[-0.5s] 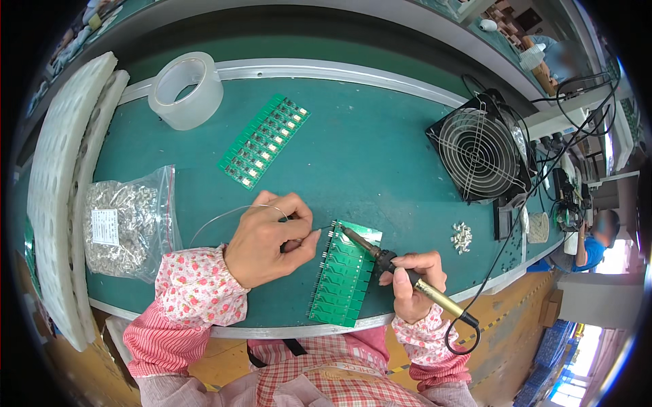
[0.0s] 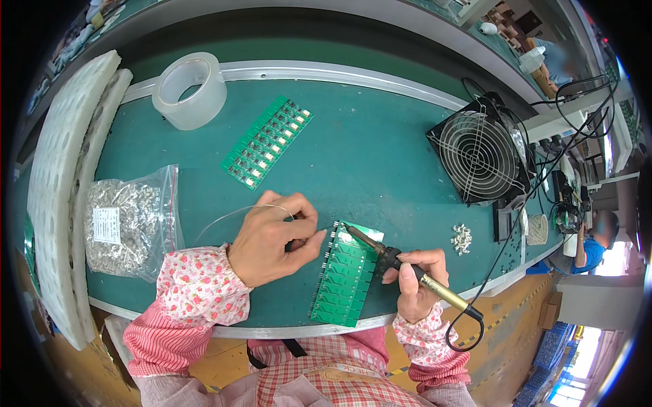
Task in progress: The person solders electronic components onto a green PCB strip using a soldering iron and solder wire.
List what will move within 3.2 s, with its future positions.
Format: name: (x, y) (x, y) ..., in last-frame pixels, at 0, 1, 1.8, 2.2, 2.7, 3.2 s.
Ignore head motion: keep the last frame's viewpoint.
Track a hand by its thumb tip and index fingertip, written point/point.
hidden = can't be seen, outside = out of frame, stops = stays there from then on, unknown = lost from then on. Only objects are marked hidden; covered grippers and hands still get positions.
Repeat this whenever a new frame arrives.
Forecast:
right hand: (400, 266)/(406, 256) (410, 272)/(411, 265) (401, 273)/(403, 265) stops

